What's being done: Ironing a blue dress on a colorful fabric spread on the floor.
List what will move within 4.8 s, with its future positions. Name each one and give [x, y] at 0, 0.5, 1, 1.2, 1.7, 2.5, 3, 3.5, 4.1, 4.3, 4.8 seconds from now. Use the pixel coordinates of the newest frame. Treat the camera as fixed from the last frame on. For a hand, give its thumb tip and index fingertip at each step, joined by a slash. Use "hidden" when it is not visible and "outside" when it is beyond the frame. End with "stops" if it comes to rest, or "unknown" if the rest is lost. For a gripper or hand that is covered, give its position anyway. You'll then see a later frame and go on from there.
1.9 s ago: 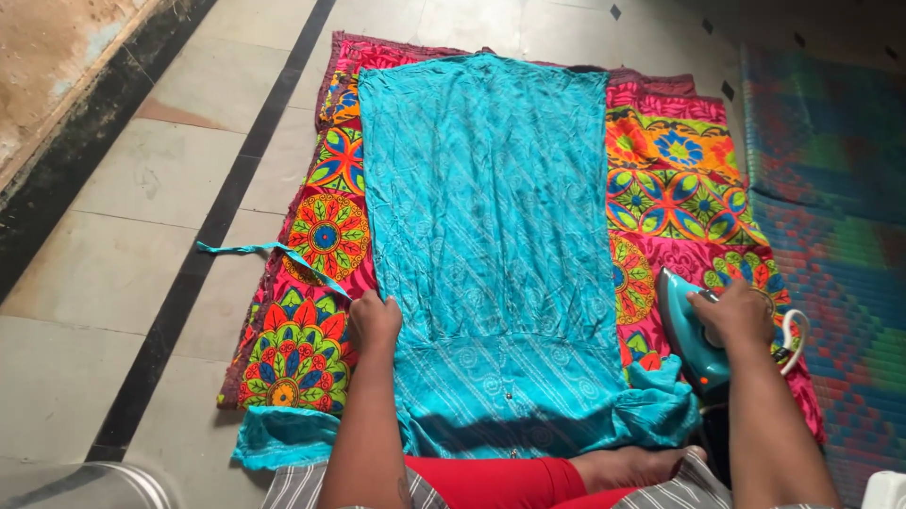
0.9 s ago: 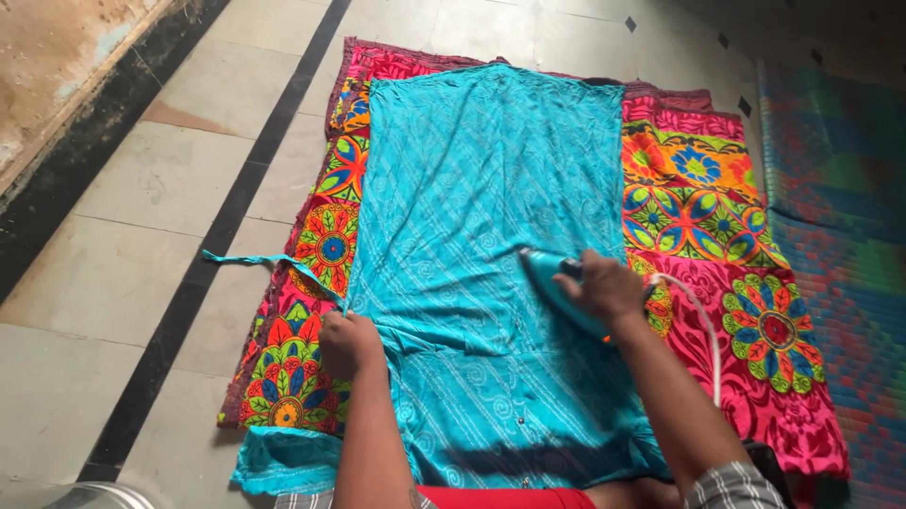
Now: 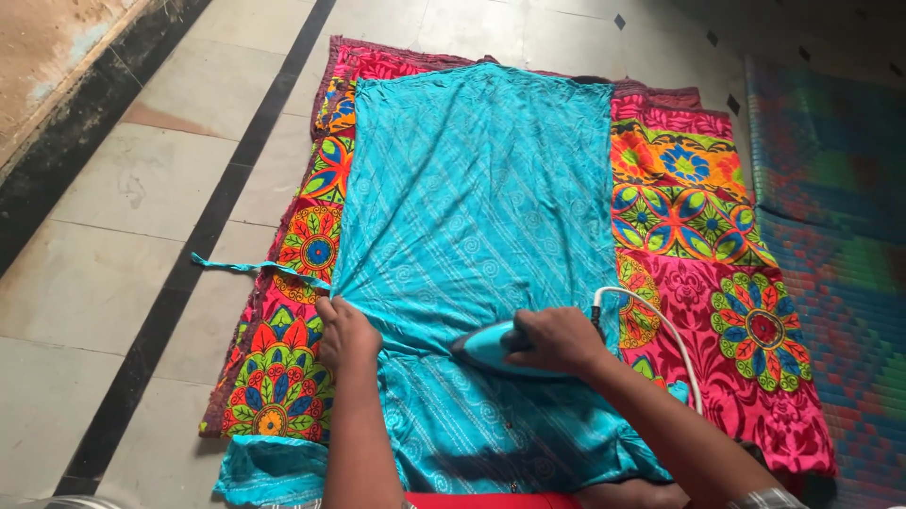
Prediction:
turquoise patterned dress: [481, 276] [482, 275] [490, 267] [486, 271] [486, 271] [486, 271] [486, 271] [494, 266] [497, 300] [490, 300] [489, 294]
teal corded iron: [512, 351] [546, 239] [458, 301] [436, 337] [500, 234] [544, 337] [680, 307] [695, 317] stops
left hand: [361, 328]/[339, 307] [367, 329]/[343, 309] [369, 330]/[347, 305] [372, 326]/[342, 305] [435, 296]/[416, 267] [434, 293]/[406, 262] [437, 292]/[408, 263] [391, 289]/[382, 265] [368, 344]/[354, 336] [368, 393]/[353, 373] [482, 333]/[465, 291]
right hand: [512, 359]/[529, 328] [528, 227]/[560, 218] [444, 308]/[466, 281] [420, 346]/[443, 314] [479, 222]/[509, 213] [538, 346]/[564, 327] [675, 276]/[711, 269] [607, 303]/[610, 263] [647, 370]/[643, 355] [645, 402]/[639, 389] [493, 322]/[501, 282]

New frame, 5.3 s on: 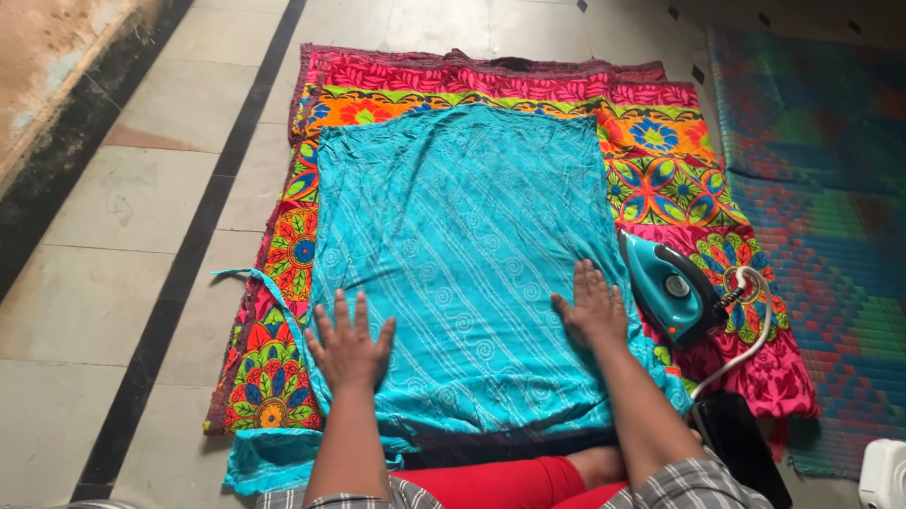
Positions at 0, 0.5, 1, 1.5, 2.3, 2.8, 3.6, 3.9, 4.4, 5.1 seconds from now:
teal corded iron: [668, 287] [668, 287] [668, 287] [668, 287] [668, 287] [661, 282] [535, 348] [567, 312] [614, 250] [579, 367]
left hand: [398, 321]/[365, 292] [457, 288]/[442, 255] [372, 299]/[333, 275] [427, 332]/[401, 296] [471, 360]/[430, 302] [463, 376]/[416, 309] [452, 361]/[415, 308] [455, 363]/[416, 307] [457, 366]/[418, 307] [439, 387]/[411, 321]
right hand: [550, 294]/[579, 259] [459, 289]/[463, 246] [556, 261]/[591, 234] [555, 338]/[573, 288] [546, 313]/[570, 270] [659, 266]/[693, 252] [521, 343]/[550, 318] [542, 308]/[572, 296] [598, 227]/[634, 224] [566, 374]/[591, 344]

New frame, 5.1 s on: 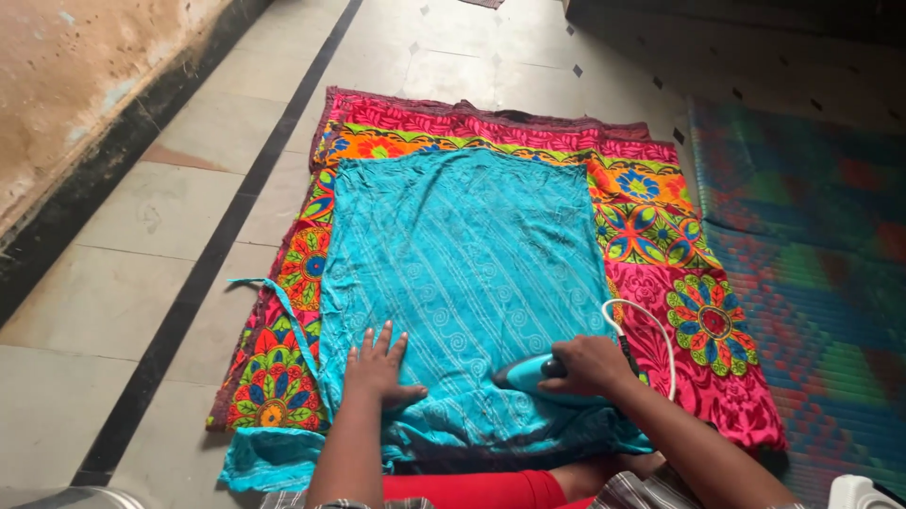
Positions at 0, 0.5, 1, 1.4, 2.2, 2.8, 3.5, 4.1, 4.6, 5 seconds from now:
teal corded iron: [552, 378] [544, 286] [512, 304] [493, 373] [495, 265] [431, 387] [467, 268] [399, 381] [397, 304] [380, 310]
left hand: [425, 392]/[403, 330] [414, 409]/[390, 321] [412, 406]/[387, 314] [409, 405]/[378, 320] [411, 390]/[397, 311] [375, 330]/[383, 277] [377, 330]/[383, 286] [358, 308]/[367, 269] [401, 287]/[386, 262] [405, 269]/[393, 246]
right hand: [541, 384]/[564, 359] [527, 275]/[560, 271] [496, 304]/[520, 289] [484, 385]/[509, 360] [476, 257]/[506, 249] [426, 396]/[449, 375] [445, 259]/[474, 253] [383, 396]/[406, 372] [385, 285]/[393, 292] [355, 307]/[366, 297]

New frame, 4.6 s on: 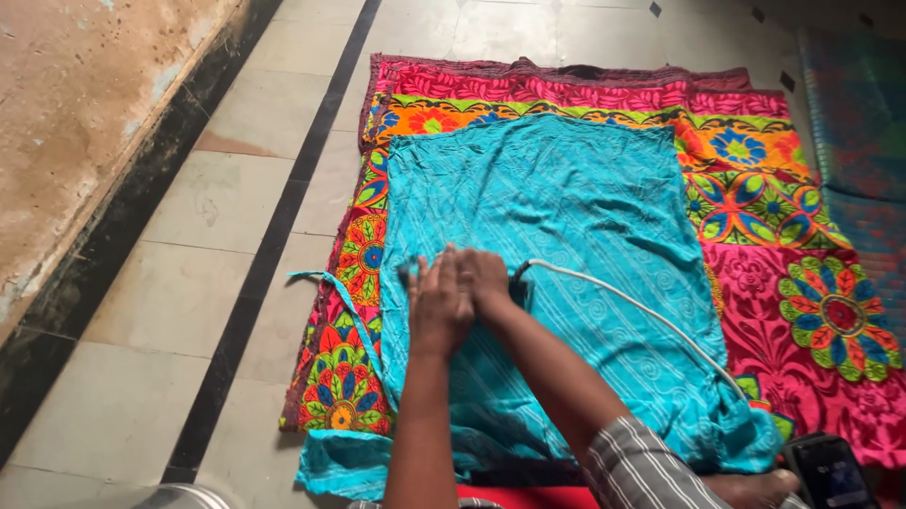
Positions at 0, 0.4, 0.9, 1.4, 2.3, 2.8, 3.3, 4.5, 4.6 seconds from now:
teal corded iron: [460, 287] [442, 294] [511, 358] [650, 261] [661, 296] [813, 303] hidden [789, 318] [789, 318]
left hand: [467, 273]/[449, 244] [471, 253]/[457, 227] [480, 277]/[467, 255] [517, 337]/[493, 291] [513, 335]/[491, 291] [511, 334]/[490, 289] [515, 333]/[493, 290] [408, 309]/[377, 305] [395, 313]/[367, 311]
right hand: [447, 267]/[455, 274] [415, 291]/[426, 280] [499, 373]/[520, 350] [626, 245]/[670, 241] [637, 291]/[673, 279] [808, 273]/[860, 288] unknown

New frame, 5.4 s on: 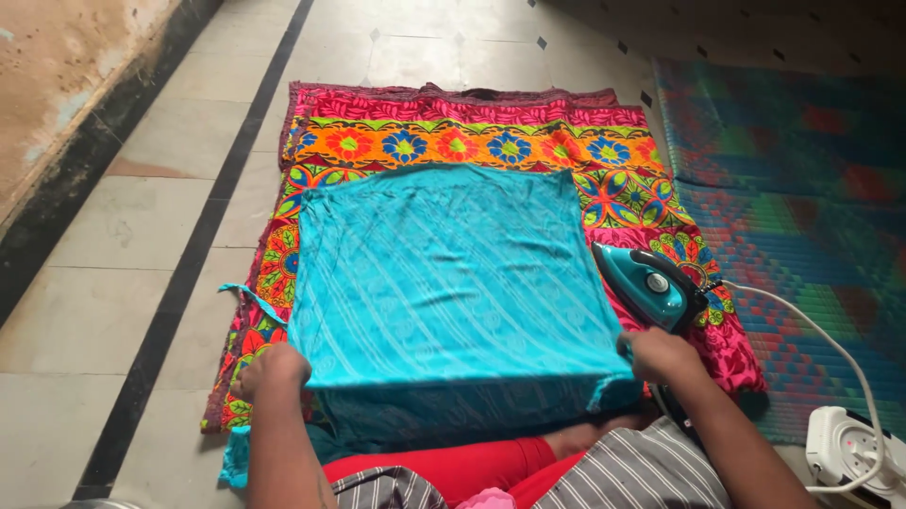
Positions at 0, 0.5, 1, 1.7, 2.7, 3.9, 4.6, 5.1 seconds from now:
teal corded iron: [648, 287] [648, 287] [637, 288] [507, 339] [531, 291] [509, 250] [473, 333] [470, 243]
left hand: [291, 371]/[285, 366] [305, 382]/[292, 381] [432, 337]/[405, 300] [430, 340]/[404, 304] [428, 337]/[402, 299] [419, 337]/[391, 298] [392, 321]/[377, 300] [415, 321]/[393, 292]
right hand: [644, 367]/[621, 348] [640, 364]/[621, 347] [624, 264]/[658, 253] [502, 342]/[512, 315] [517, 290]/[528, 262] [494, 248]/[508, 225] [465, 340]/[468, 311] [453, 236]/[467, 214]

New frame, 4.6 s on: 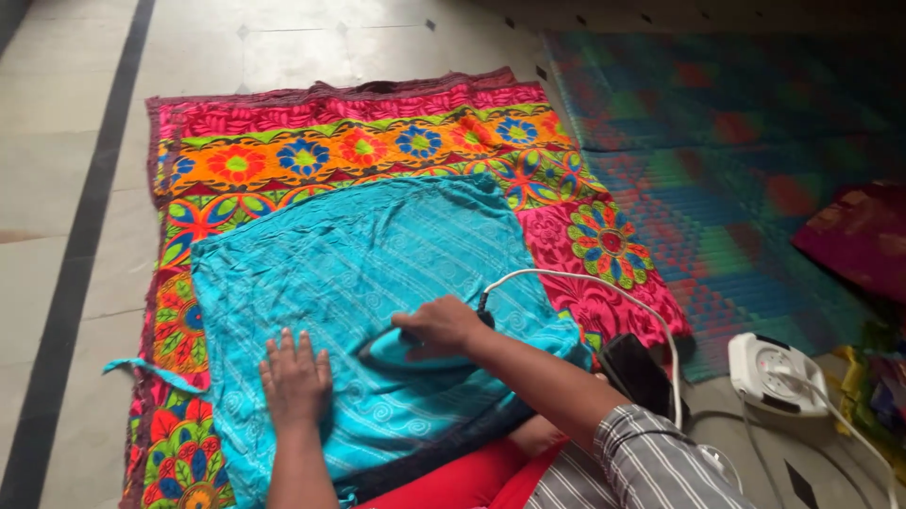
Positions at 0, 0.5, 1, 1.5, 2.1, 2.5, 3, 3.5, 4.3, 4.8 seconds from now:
teal corded iron: [418, 348] [396, 249] [383, 298] [354, 379] [339, 257] [338, 394] [294, 362] [272, 269] [265, 349] [291, 256]
left hand: [326, 352]/[304, 332] [352, 348]/[321, 321] [323, 338]/[295, 316] [272, 344]/[256, 309] [275, 337]/[268, 300] [269, 337]/[261, 295] [212, 347]/[202, 317] [221, 358]/[207, 325] [180, 354]/[158, 320] [239, 347]/[227, 312]
right hand: [410, 359]/[408, 326] [376, 244]/[388, 218] [368, 302]/[367, 267] [351, 395]/[343, 359] [318, 254]/[331, 228] [312, 410]/[307, 381] [262, 377]/[256, 342] [252, 269]/[260, 242] [220, 354]/[218, 335] [269, 248]/[284, 223]

